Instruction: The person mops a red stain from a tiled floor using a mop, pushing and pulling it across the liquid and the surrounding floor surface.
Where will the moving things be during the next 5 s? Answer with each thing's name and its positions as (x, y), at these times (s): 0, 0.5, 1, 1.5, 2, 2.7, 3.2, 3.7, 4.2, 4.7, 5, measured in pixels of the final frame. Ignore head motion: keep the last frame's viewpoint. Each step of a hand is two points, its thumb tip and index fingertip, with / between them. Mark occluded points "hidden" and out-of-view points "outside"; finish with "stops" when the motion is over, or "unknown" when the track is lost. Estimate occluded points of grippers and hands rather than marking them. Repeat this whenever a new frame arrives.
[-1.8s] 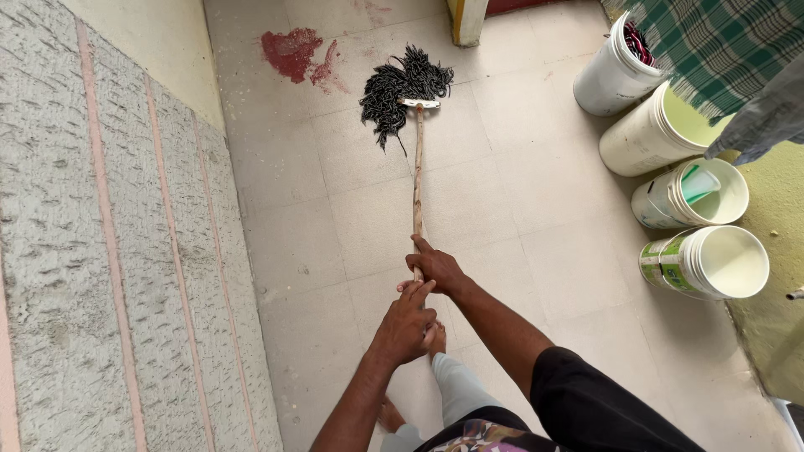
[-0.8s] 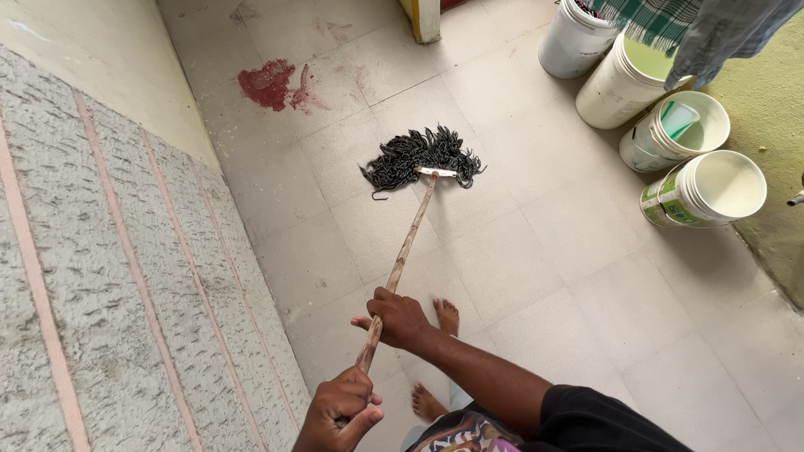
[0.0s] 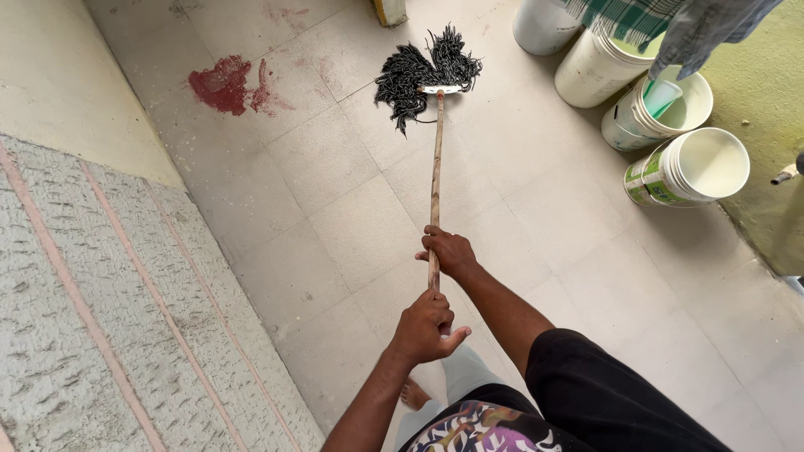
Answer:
black string mop with wooden handle: (437, 163) (436, 273) (473, 179) (517, 110) (503, 220) (519, 216) (566, 115) (541, 188) (519, 193) (527, 60) (527, 59)
left hand: (465, 332)/(441, 336) outside (459, 327)/(434, 337) (521, 245)/(517, 236) (484, 380)/(482, 372) (490, 381)/(493, 375) (580, 249)/(581, 245) (554, 353)/(554, 348) (531, 357)/(532, 351) (578, 176)/(577, 173) (571, 158)/(569, 155)
right hand: (416, 260)/(430, 253) (375, 373)/(399, 366) (418, 259)/(437, 259) (470, 201)/(491, 197) (436, 305)/(460, 295) (447, 305)/(469, 299) (520, 207)/(531, 195) (488, 292)/(499, 272) (482, 304)/(494, 282) (512, 165)/(520, 150) (505, 157)/(512, 141)

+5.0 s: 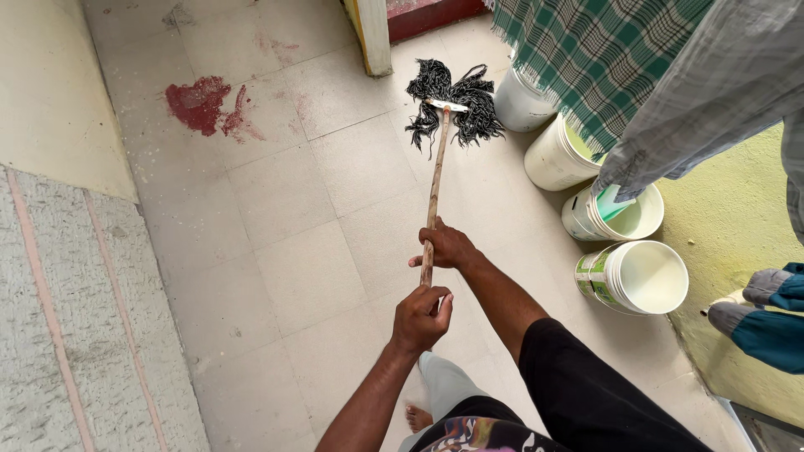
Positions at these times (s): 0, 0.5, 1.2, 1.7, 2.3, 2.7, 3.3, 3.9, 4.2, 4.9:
black string mop with wooden handle: (436, 180) (399, 319) (401, 182) (382, 204) (364, 354) (344, 254) (311, 141) (344, 308) (333, 326) (219, 208)
left hand: (448, 298)/(448, 293) outside (460, 311)/(454, 313) (421, 334)/(421, 336) outside (432, 393)/(429, 397) (395, 216)/(395, 224) (480, 418)/(478, 426) (473, 420)/(474, 431) (331, 230)/(336, 243)
right hand: (409, 264)/(424, 245) (376, 445)/(390, 400) (402, 276)/(413, 252) (373, 298)/(390, 273) outside/(388, 423) (365, 348)/(377, 322) (346, 226)/(350, 201) (416, 411)/(405, 374) (405, 426)/(400, 385) (298, 254)/(287, 239)

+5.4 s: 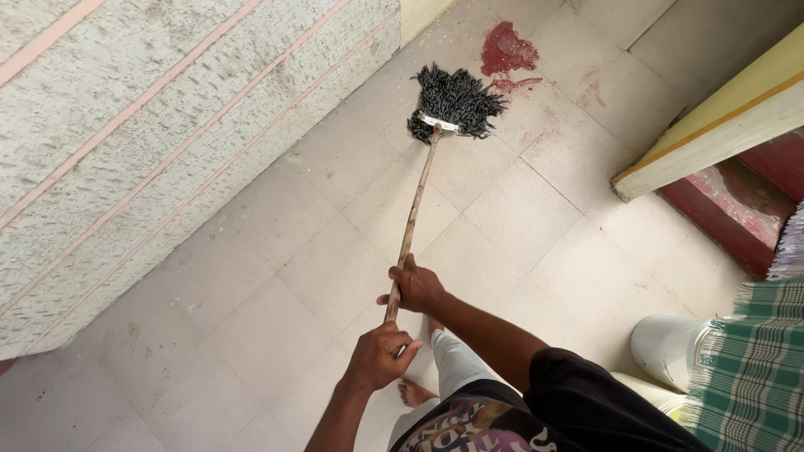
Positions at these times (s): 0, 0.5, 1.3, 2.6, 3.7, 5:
black string mop with wooden handle: (418, 198) (380, 239) (390, 104) (243, 184) (299, 255) (359, 124)
left hand: (420, 344)/(410, 349) (384, 400)/(374, 410) (410, 206)/(401, 213) (197, 314)/(198, 326) (261, 411)/(250, 416) (351, 243)/(343, 240)
right hand: (377, 306)/(394, 277) (348, 348)/(365, 323) (378, 191)/(386, 173) (194, 278)/(224, 260) (248, 334)/(288, 327) (333, 204)/(347, 198)

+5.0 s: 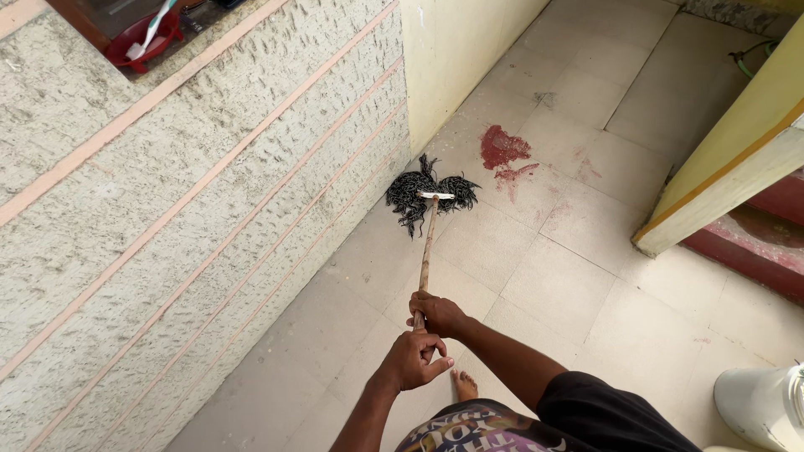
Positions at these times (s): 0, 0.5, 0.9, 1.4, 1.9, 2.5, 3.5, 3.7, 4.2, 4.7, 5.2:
black string mop with wooden handle: (427, 251) (382, 344) (410, 307) (467, 237) (467, 257) (455, 272) (492, 201) (482, 222) (467, 269) (534, 222) (574, 198)
left hand: (448, 364)/(438, 362) outside (398, 413)/(393, 412) (481, 320)/(475, 321) (469, 367)/(459, 363) (438, 394)/(436, 390) (498, 287)/(492, 283) (458, 317)/(455, 312) (403, 370)/(403, 363) (482, 312)/(476, 307) (544, 290)/(537, 286)
right hand: (408, 323)/(420, 315) (341, 417)/(358, 406) (382, 377)/(383, 360) (446, 310)/(445, 297) (413, 328)/(436, 327) (395, 337)/(417, 345) (466, 262)/(468, 262) (438, 281)/(440, 281) (399, 312)/(411, 317) (459, 274)/(469, 279) (508, 262)/(519, 264)

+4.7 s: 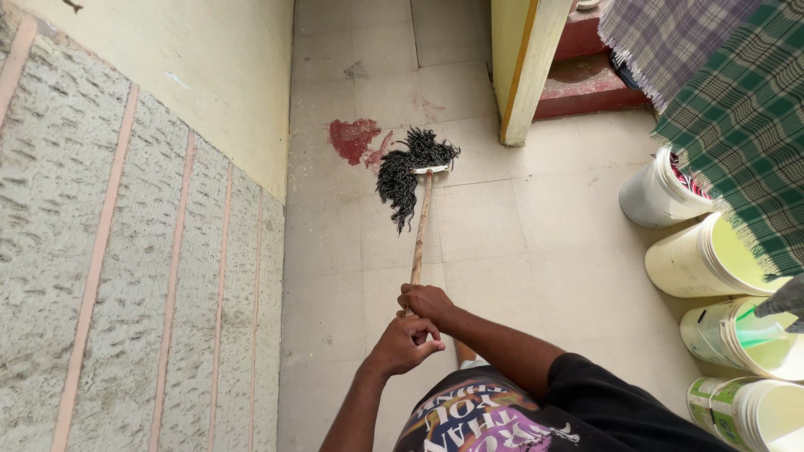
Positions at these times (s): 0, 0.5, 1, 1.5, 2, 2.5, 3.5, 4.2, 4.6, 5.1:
black string mop with wooden handle: (423, 226) (438, 176) (444, 250) (443, 285) (455, 182) (485, 141) (509, 187) (523, 91) (543, 115) (564, 161)
left hand: (442, 348)/(434, 347) (474, 280)/(466, 280) (473, 394)/(463, 388) (447, 417)/(441, 409) (465, 289)/(460, 289) (528, 244)/(519, 243) (552, 297)/(542, 300) (576, 162)/(558, 168) (602, 202)/(590, 218) (634, 266)/(608, 282)
right hand: (399, 314)/(411, 310) (429, 264)/(438, 258) (417, 338)/(433, 335) (410, 361)/(412, 355) (431, 275)/(437, 270) (471, 234)/(483, 222) (487, 277)/(493, 272) (524, 170)/(526, 158) (539, 209)/(544, 197) (554, 257)/(557, 244)

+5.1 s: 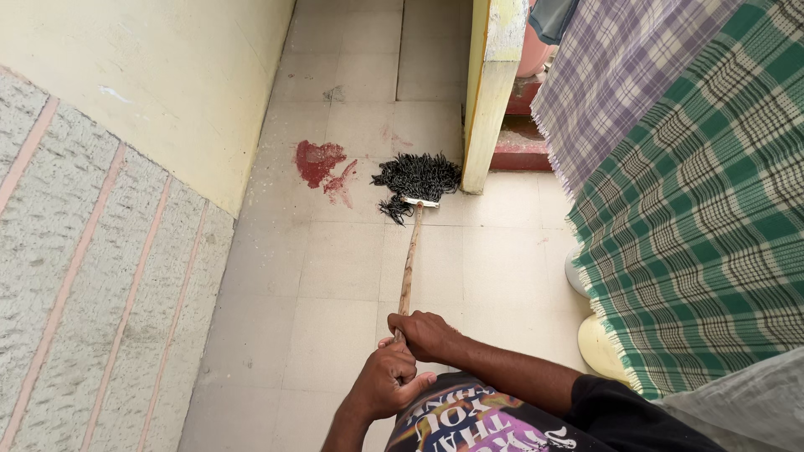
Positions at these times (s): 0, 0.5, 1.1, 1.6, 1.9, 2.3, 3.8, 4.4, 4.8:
black string mop with wooden handle: (411, 254) (433, 165) (447, 123) (434, 196) (432, 215) (429, 171) (400, 209) (372, 149) (363, 109)
left hand: (434, 381)/(402, 395) (463, 255)/(437, 267) (494, 205)/(483, 210) (478, 298)/(468, 305) (475, 314)/(474, 318) (472, 246)/(479, 241) (466, 307)/(468, 305) (433, 205)/(435, 208) (444, 153)/(436, 168)
right hand: (391, 347)/(400, 333) (421, 247)/(431, 238) (443, 208)/(450, 196) (432, 298)/(430, 279) (439, 316)/(431, 299) (436, 255)/(435, 246) (425, 324)/(410, 300) (408, 235)/(394, 222) (405, 183)/(397, 168)

